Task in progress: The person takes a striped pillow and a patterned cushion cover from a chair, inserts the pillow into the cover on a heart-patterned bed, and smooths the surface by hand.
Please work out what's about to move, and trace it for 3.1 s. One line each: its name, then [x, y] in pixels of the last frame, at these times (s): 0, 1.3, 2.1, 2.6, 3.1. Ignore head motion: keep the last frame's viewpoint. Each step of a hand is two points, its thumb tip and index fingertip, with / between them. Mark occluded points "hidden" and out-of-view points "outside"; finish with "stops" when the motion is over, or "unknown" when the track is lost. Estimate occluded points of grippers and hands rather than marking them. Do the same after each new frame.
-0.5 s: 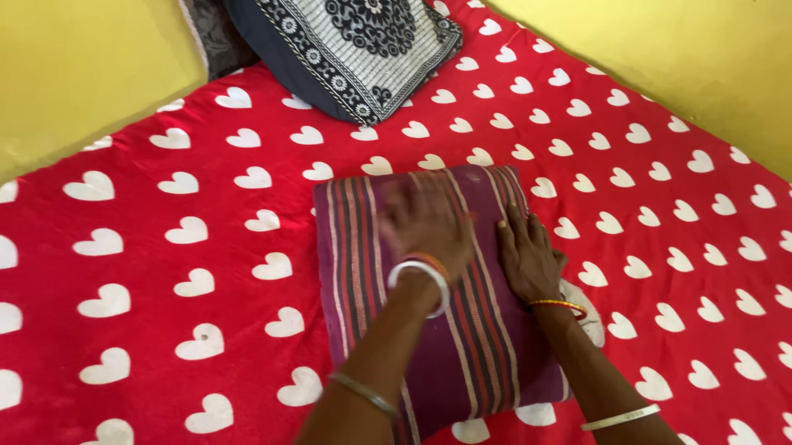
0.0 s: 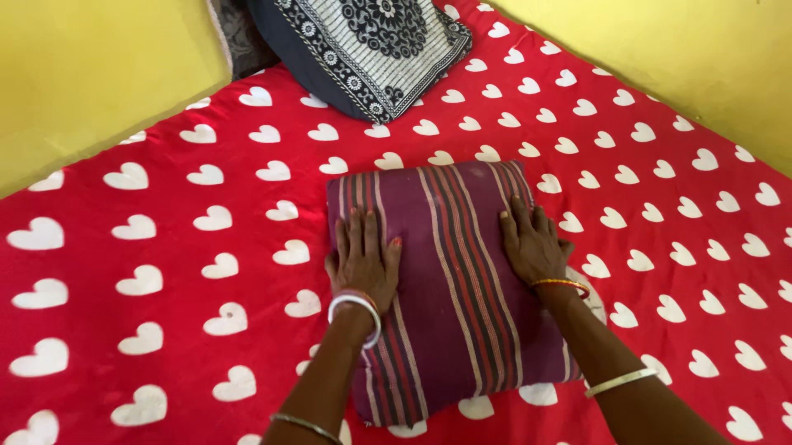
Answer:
left hand: [398, 240]/[369, 211] [419, 233]/[389, 198] [389, 316]/[355, 275] [413, 362]/[391, 306] [224, 363]/[188, 327]
right hand: [505, 214]/[518, 197] [481, 193]/[485, 173] [451, 270]/[460, 235] [408, 283]/[421, 244] [332, 294]/[339, 252]

